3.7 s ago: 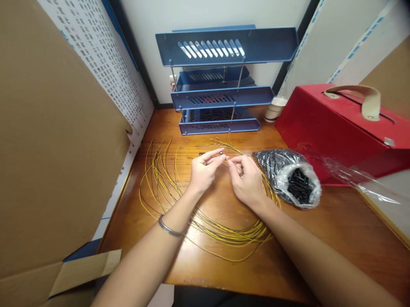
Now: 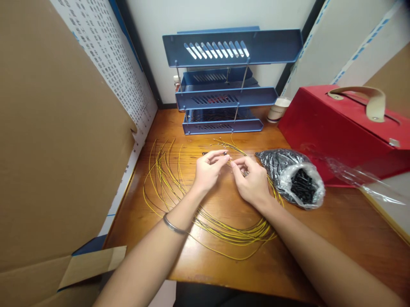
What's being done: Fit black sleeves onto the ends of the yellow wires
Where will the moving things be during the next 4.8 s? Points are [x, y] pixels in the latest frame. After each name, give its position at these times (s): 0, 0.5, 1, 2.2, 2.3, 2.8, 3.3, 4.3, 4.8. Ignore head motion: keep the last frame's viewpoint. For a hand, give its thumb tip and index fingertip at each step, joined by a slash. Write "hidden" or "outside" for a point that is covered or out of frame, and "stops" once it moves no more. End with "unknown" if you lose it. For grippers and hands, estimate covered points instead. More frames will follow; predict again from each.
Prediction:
small black sleeve: [225, 153] [226, 153] [225, 152] [225, 154] [226, 154] [228, 154] [230, 156] stops
left hand: [232, 157]/[229, 152] [231, 156]/[227, 152] [231, 155]/[227, 151] [233, 156]/[230, 151] [233, 156]/[230, 150] [232, 156]/[227, 149] [231, 155]/[229, 157] [233, 160]/[234, 161] [232, 160]/[233, 161]
right hand: [233, 163]/[233, 167] [233, 164]/[232, 166] [233, 164]/[232, 167] [234, 163]/[232, 165] [234, 163]/[233, 165] [234, 162]/[234, 164] [233, 162]/[233, 156] [237, 162]/[231, 156] [236, 162]/[231, 158]

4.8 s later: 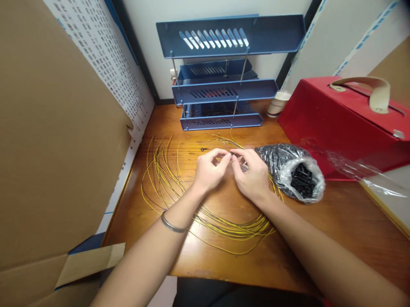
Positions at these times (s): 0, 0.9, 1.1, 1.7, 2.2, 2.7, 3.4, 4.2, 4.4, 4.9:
small black sleeve: [231, 153] [222, 148] [222, 147] [224, 147] [225, 149] [225, 149] [225, 148] [225, 149] [225, 149] [229, 149]
left hand: [231, 155]/[232, 157] [229, 150]/[225, 144] [229, 150]/[225, 143] [230, 150]/[228, 142] stops
right hand: [235, 158]/[229, 153] [232, 159]/[230, 158] [232, 159]/[231, 160] [232, 159]/[232, 161] [233, 158]/[230, 160] [233, 158]/[231, 161] [233, 158]/[231, 161] [233, 159]/[231, 162] [232, 159]/[231, 161] [234, 156]/[233, 156]

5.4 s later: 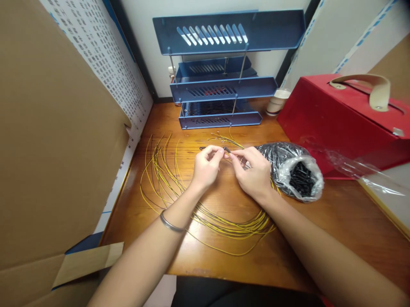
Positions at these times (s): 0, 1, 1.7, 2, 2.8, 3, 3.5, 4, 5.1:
small black sleeve: [227, 150] [230, 153] [231, 155] [231, 155] [234, 153] [236, 151] [232, 153] stops
single yellow wire: [235, 224] [236, 225] [236, 224] [235, 223] [235, 223] [235, 224] [235, 224] [234, 227] [204, 210]
left hand: [225, 149]/[225, 153] [230, 157]/[229, 160] [228, 157]/[228, 159] [229, 157]/[228, 160] [225, 156]/[224, 161] [224, 152]/[222, 157] [229, 153]/[229, 158] [227, 148]/[225, 158] [225, 145]/[222, 159]

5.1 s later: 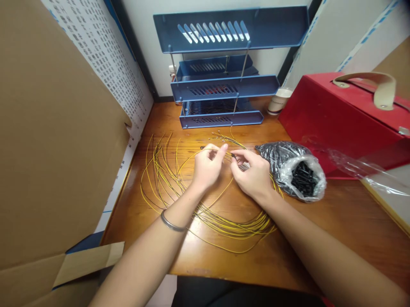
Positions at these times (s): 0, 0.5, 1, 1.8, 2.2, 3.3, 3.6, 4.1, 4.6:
small black sleeve: [233, 155] [232, 159] [227, 162] [232, 156] stops
single yellow wire: [205, 210] [202, 209] [196, 210] [190, 178] [186, 176] [171, 186] [167, 184] [158, 183] [152, 190]
left hand: [226, 144]/[223, 159] [216, 139]/[219, 152] [209, 136]/[210, 158] [214, 137]/[213, 160] [216, 138]/[217, 157] [225, 145]/[222, 163] [220, 143]/[220, 161] [222, 143]/[221, 160] [226, 146]/[224, 160]
right hand: [234, 160]/[230, 155] [232, 164]/[228, 158] [228, 166]/[223, 162] [233, 162]/[228, 156] stops

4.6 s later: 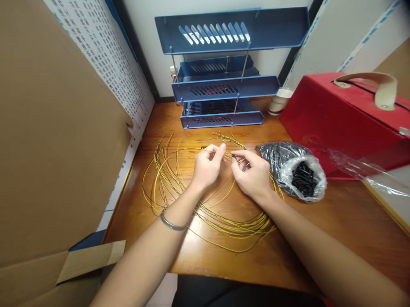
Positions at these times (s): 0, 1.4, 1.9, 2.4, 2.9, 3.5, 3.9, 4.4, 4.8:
single yellow wire: [153, 189] [118, 195] [138, 197] [138, 201] stops
left hand: [226, 146]/[224, 160] [222, 143]/[222, 159] [225, 145]/[223, 160] [231, 153]/[231, 153] [229, 150]/[229, 151] [230, 151]/[229, 154] [229, 150]/[230, 156] [226, 152]/[225, 156] [225, 152]/[224, 155]

